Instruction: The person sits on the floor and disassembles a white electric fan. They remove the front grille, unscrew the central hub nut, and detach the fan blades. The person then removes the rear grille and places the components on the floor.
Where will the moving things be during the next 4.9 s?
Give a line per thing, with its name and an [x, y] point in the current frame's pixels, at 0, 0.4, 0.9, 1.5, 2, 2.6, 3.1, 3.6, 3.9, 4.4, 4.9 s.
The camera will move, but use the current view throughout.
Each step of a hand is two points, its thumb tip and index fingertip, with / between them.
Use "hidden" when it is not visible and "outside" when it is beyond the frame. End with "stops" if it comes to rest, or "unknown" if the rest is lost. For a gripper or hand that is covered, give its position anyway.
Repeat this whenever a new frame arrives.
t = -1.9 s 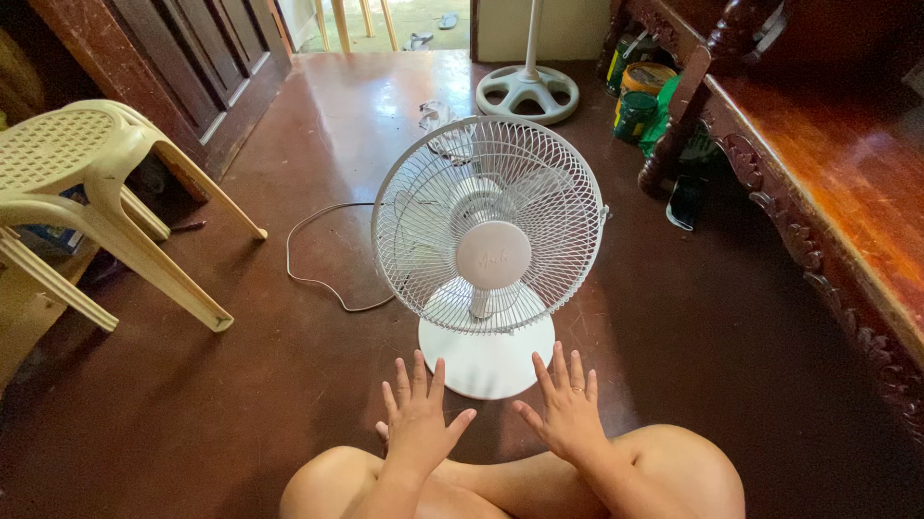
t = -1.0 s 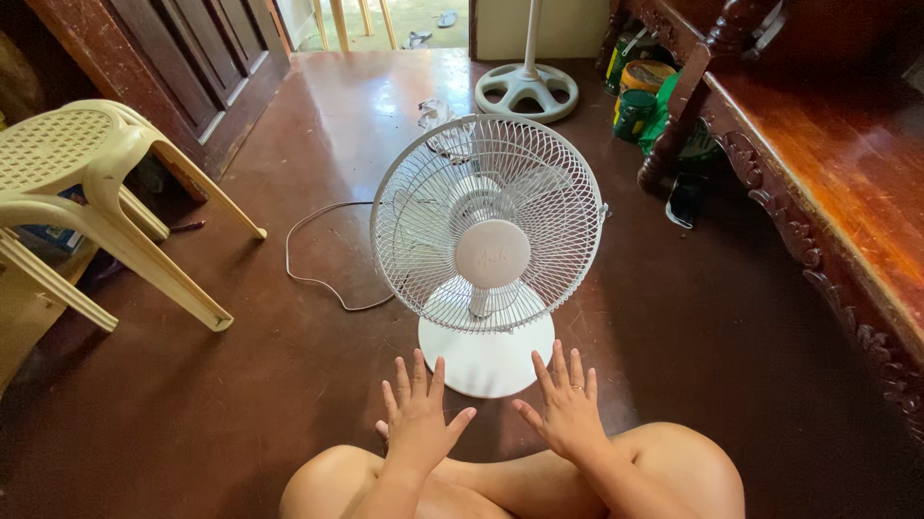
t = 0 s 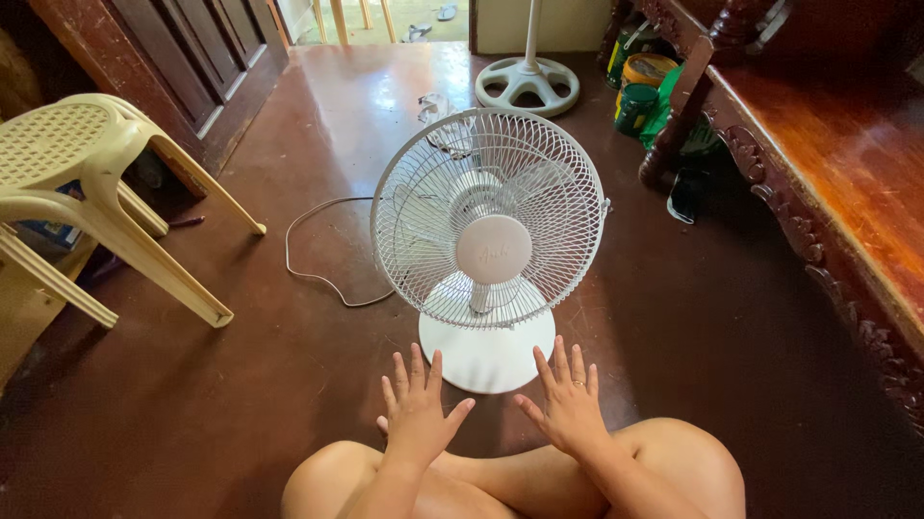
white electric fan body with rear grille: [487, 239] [487, 239] [484, 242] [479, 254] [476, 266] stops
white front grille with round cap: [489, 232] [489, 232] [488, 234] [483, 248] [477, 260] [484, 257] stops
left hand: [470, 402]/[435, 351] [413, 320]/[388, 299] [374, 255]/[383, 248] [372, 263]/[384, 260] [362, 275]/[370, 269] [398, 277]/[376, 261] [398, 278]/[375, 263] [380, 270]/[376, 265] [345, 255]/[356, 286] [357, 260]/[359, 285] [350, 247]/[363, 277]
right hand: [518, 400]/[536, 346] [554, 334]/[577, 297] [610, 202]/[578, 205] [603, 219]/[575, 219] [608, 232]/[573, 236] [612, 229]/[581, 230] [610, 236]/[591, 218] [611, 234]/[586, 227] stops

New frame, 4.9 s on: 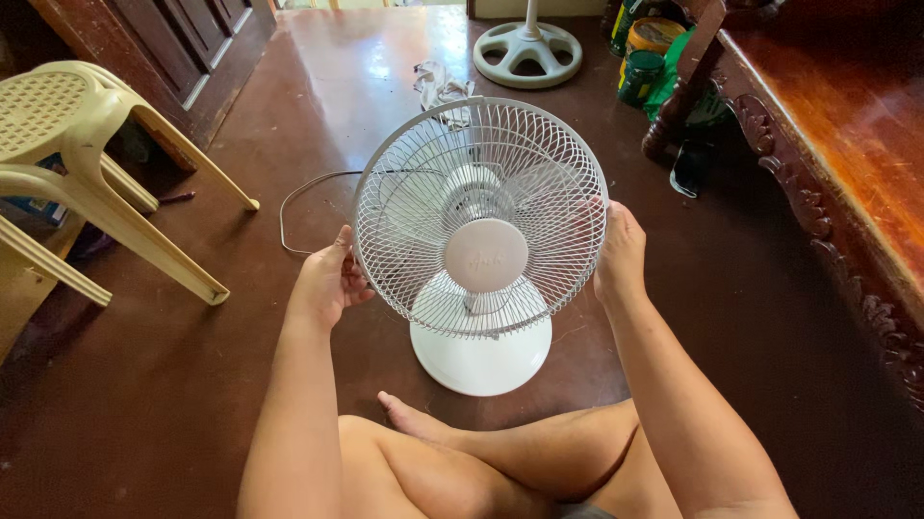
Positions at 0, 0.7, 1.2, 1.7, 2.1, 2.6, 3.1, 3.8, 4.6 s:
white front grille with round cap: [484, 235] [484, 238] [485, 236] [487, 237] [485, 238] [482, 236] [484, 236] [487, 241] [555, 271]
left hand: [345, 226]/[358, 257] [364, 260]/[351, 233] [354, 260]/[347, 250] [379, 305]/[390, 301] [479, 332]/[496, 336] [489, 334]/[496, 341] [490, 334]/[493, 344] [372, 283]/[363, 258] [389, 344]/[381, 305]
right hand: [614, 204]/[588, 202] [615, 202]/[586, 205] [615, 201]/[587, 206] [618, 200]/[589, 205] [617, 200]/[588, 205] [614, 202]/[587, 205] [614, 202]/[587, 205] [620, 205]/[592, 200] [733, 242]/[697, 246]

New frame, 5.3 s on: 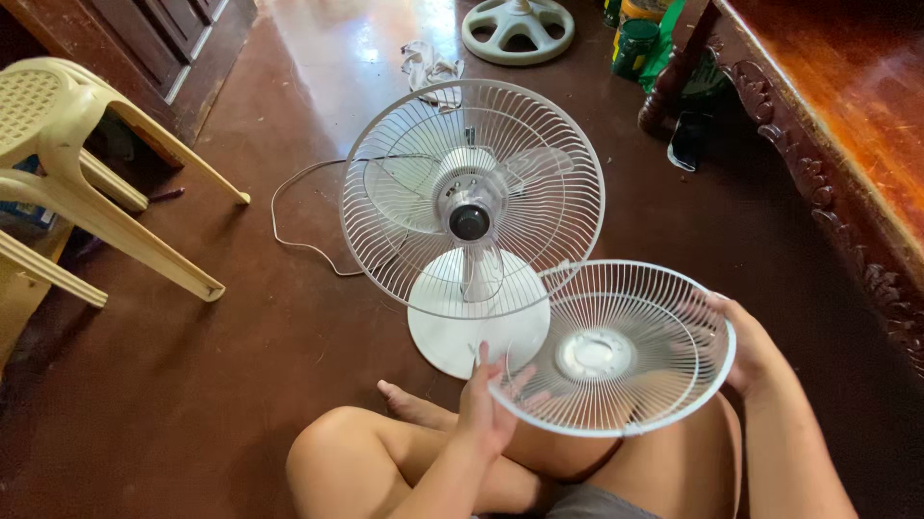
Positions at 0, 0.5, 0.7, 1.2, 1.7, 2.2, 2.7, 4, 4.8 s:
white front grille with round cap: [606, 350] [617, 288] [623, 282] [626, 300] [613, 303] [608, 299] stops
left hand: [497, 368]/[486, 345] [522, 348]/[523, 340] [503, 369]/[511, 366] [485, 363]/[497, 363] [492, 368]/[496, 362] [416, 252]/[427, 248] [425, 215]/[444, 213] [424, 224]/[446, 224] [425, 223]/[445, 222]
right hand: [704, 301]/[683, 297] [702, 313]/[697, 306] [693, 315]/[691, 307] [682, 333]/[689, 330] [669, 350]/[660, 361] [647, 268]/[657, 268] [475, 241]/[466, 211] [476, 240]/[470, 212] [470, 241]/[484, 215]

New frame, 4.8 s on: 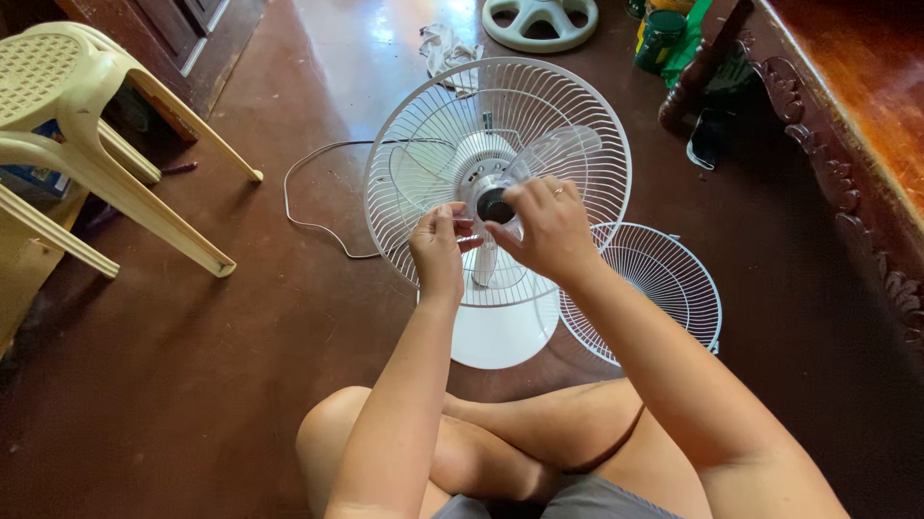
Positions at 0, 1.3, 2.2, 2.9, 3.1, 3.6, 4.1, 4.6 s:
right hand: [492, 227]/[508, 200] [480, 221]/[513, 202] [487, 228]/[501, 195] [487, 229]/[503, 195] [500, 223]/[488, 195] [479, 222]/[514, 204] [495, 220]/[496, 194] [483, 228]/[513, 199]

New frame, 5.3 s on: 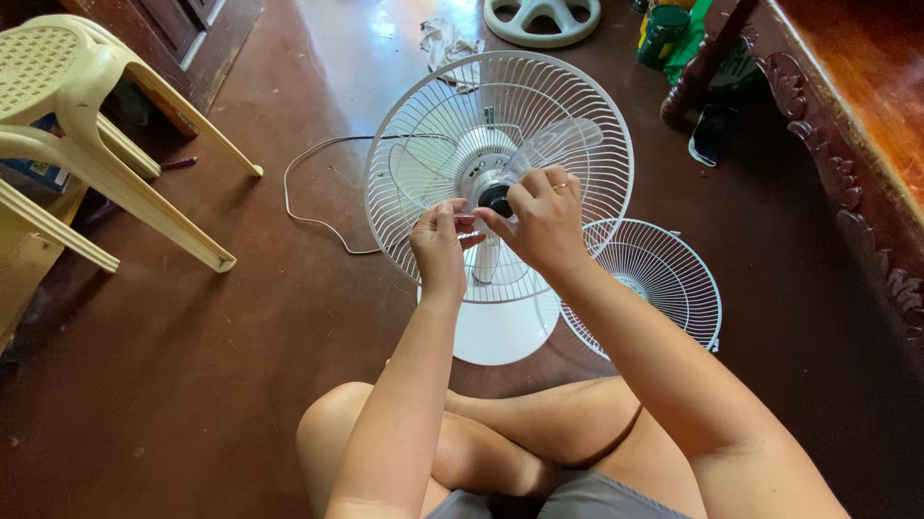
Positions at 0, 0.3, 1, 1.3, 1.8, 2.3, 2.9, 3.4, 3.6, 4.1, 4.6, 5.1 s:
black round hub nut: [497, 202] [495, 202] [498, 202] [521, 192] [533, 293] [513, 322] [517, 319] stops
left hand: [443, 204]/[466, 203] [444, 204]/[465, 203] [444, 205]/[466, 204] [444, 204]/[462, 205] [470, 203]/[471, 198] [477, 208]/[471, 197] [478, 210]/[473, 198] [477, 206]/[472, 198] [476, 205]/[471, 194] [492, 206]/[480, 188] stops
right hand: [480, 215]/[515, 202] [493, 227]/[498, 195] [494, 217]/[507, 194] [518, 205]/[536, 186] [538, 305]/[542, 283] [514, 331]/[520, 318] [530, 325]/[524, 315] [532, 331]/[533, 317] [578, 259]/[570, 248] [604, 161]/[602, 138] [610, 155]/[599, 139] [611, 155]/[599, 140]

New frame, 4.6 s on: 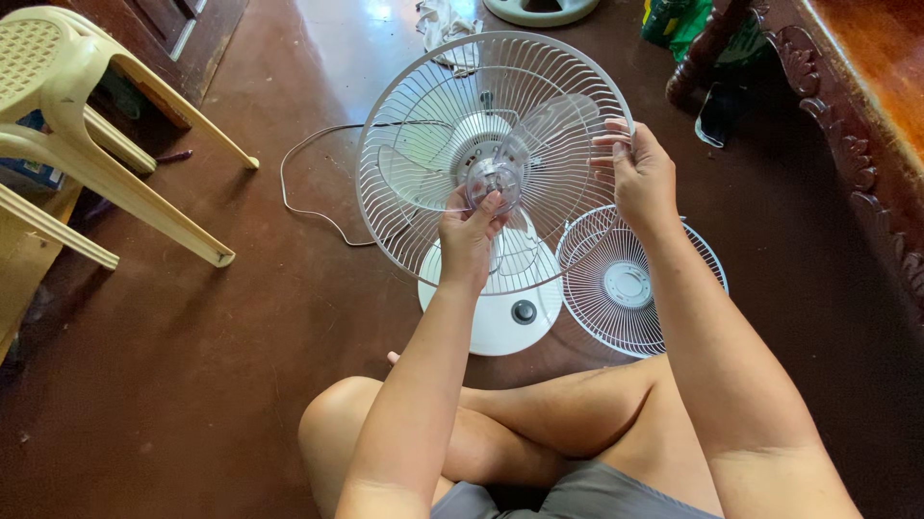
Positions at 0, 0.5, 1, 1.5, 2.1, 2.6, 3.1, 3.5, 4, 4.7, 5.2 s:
clear plastic three-blade propeller: [492, 185] [494, 188] [482, 214] [280, 270] [338, 289] [372, 308] [380, 314] [386, 318] [400, 327] stops
left hand: [494, 195]/[485, 180] [495, 196]/[487, 182] [479, 218]/[472, 195] [258, 279]/[235, 259] [325, 290]/[335, 285] [367, 305]/[372, 305] [385, 331]/[370, 307] [391, 328]/[380, 304] [372, 290]/[358, 274] [385, 210]/[379, 186] [383, 208]/[383, 186]
right hand: [617, 141]/[605, 124] [618, 140]/[606, 126] [615, 143]/[603, 128] [618, 140]/[605, 124] [616, 139]/[605, 122] [618, 139]/[607, 122] [619, 141]/[608, 124] [620, 139]/[608, 121] [617, 139]/[607, 121] [619, 141]/[607, 122] [499, 200]/[525, 151]

